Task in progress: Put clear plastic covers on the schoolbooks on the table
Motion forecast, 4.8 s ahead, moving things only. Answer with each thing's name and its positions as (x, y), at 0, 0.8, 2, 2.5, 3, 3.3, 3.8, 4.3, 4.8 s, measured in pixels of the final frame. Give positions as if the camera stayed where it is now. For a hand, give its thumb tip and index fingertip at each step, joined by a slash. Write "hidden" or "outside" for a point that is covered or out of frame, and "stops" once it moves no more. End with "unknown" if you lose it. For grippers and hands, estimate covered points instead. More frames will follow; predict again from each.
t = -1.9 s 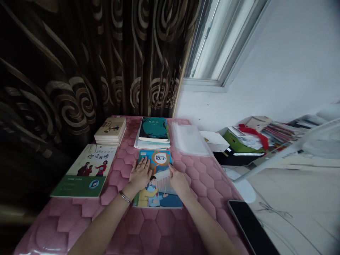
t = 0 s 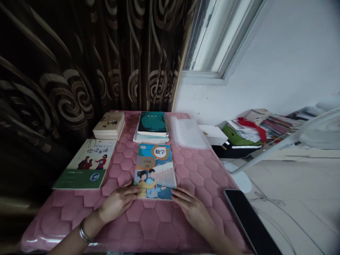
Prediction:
blue math textbook in clear plastic cover: (155, 169) (155, 169) (154, 170) (149, 178) (152, 161) stops
left hand: (133, 198)/(140, 199) (150, 196)/(151, 201) (135, 179)/(133, 175) (128, 177)/(128, 176) (144, 146)/(142, 143) (141, 146)/(140, 141) (124, 173)/(133, 172) (145, 179)/(147, 179) (136, 177)/(136, 178)
right hand: (182, 201)/(169, 199) (154, 198)/(154, 200) (162, 185)/(168, 188) (161, 168)/(158, 166) (171, 172)/(165, 168) (171, 171)/(166, 167) (170, 171)/(165, 167) (151, 181)/(150, 179) (161, 178)/(161, 179)

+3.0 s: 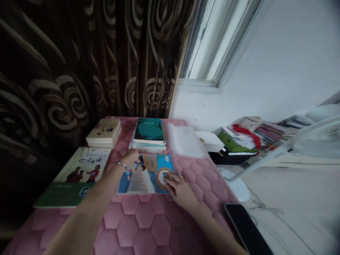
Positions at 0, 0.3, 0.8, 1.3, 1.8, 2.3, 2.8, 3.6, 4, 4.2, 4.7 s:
left hand: (141, 155)/(139, 151) (138, 155)/(137, 149) (118, 186)/(128, 185) (141, 192)/(143, 193) (131, 190)/(131, 192) (124, 191)/(126, 193) (129, 192)/(135, 190) (128, 189)/(129, 191) (118, 190)/(128, 190) (116, 190)/(129, 190) (114, 188)/(127, 186)
right hand: (168, 184)/(163, 180) (168, 183)/(163, 179) (168, 184)/(163, 179) (147, 195)/(147, 193) (158, 191)/(159, 193) (177, 190)/(174, 193) (166, 194)/(164, 191) (165, 190)/(163, 190) (178, 190)/(173, 190) (179, 190)/(173, 190) (183, 190)/(173, 189)

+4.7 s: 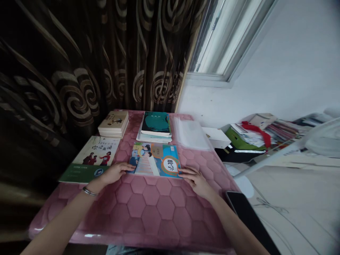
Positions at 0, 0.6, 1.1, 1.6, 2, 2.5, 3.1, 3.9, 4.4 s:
blue math textbook in clear plastic cover: (155, 159) (155, 159) (155, 159) (154, 172) (157, 167) stops
left hand: (124, 171)/(135, 171) (126, 166)/(129, 162) (136, 162)/(132, 161) (139, 150)/(137, 148) (153, 145)/(151, 140) (145, 157)/(148, 154) (150, 197)/(153, 194) (133, 194)/(135, 198) (128, 193)/(133, 196)
right hand: (187, 178)/(178, 176) (191, 172)/(180, 173) (166, 147)/(166, 145) (172, 172)/(177, 176) (174, 180)/(171, 164) (174, 178)/(170, 169) (154, 197)/(152, 196) (178, 197)/(174, 194) (186, 202)/(174, 195)

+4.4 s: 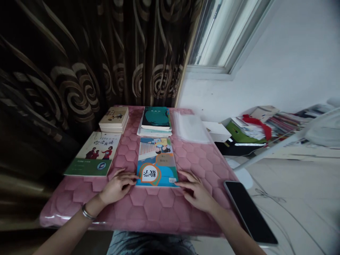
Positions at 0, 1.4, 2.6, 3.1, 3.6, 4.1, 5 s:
blue math textbook in clear plastic cover: (156, 159) (156, 159) hidden (156, 150) (155, 150) stops
right hand: (186, 191)/(174, 185) (180, 187)/(175, 186) unknown

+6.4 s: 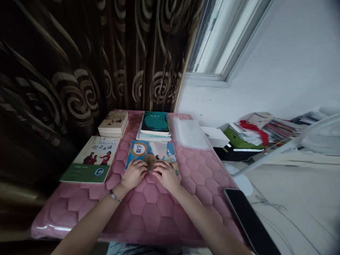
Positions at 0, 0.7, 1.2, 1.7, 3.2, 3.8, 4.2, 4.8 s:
blue math textbook in clear plastic cover: (152, 158) (152, 158) (152, 158) (152, 158) (149, 180) (157, 171) (158, 170) (163, 158)
left hand: (146, 171)/(148, 172) (127, 169)/(135, 171) (121, 169)/(134, 168) (129, 172)/(138, 169) (128, 174)/(127, 171) (141, 157)/(140, 150) (144, 160)/(144, 161) (143, 157)/(144, 156)
right hand: (154, 171)/(153, 172) (180, 174)/(173, 173) (183, 175)/(174, 173) unknown

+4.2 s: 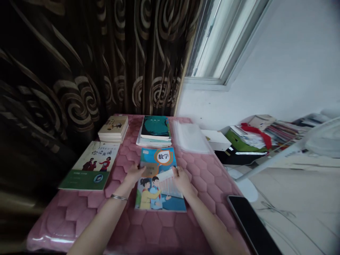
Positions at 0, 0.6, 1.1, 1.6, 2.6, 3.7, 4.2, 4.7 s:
blue math textbook in clear plastic cover: (159, 176) (164, 164) (159, 161) (157, 172) (156, 172) (156, 172) (157, 172) (161, 167)
left hand: (145, 166)/(144, 166) (142, 164)/(144, 162) (142, 156)/(141, 153) (143, 166)/(147, 155) (145, 171)/(145, 160) (145, 172)/(145, 161) (143, 164)/(141, 162) (149, 161)/(148, 159)
right hand: (174, 168)/(171, 172) (181, 166)/(180, 162) (178, 155)/(176, 157) (171, 165)/(174, 164) (167, 174)/(165, 163) (160, 171)/(161, 161) (170, 169)/(167, 170) (176, 165)/(170, 161)

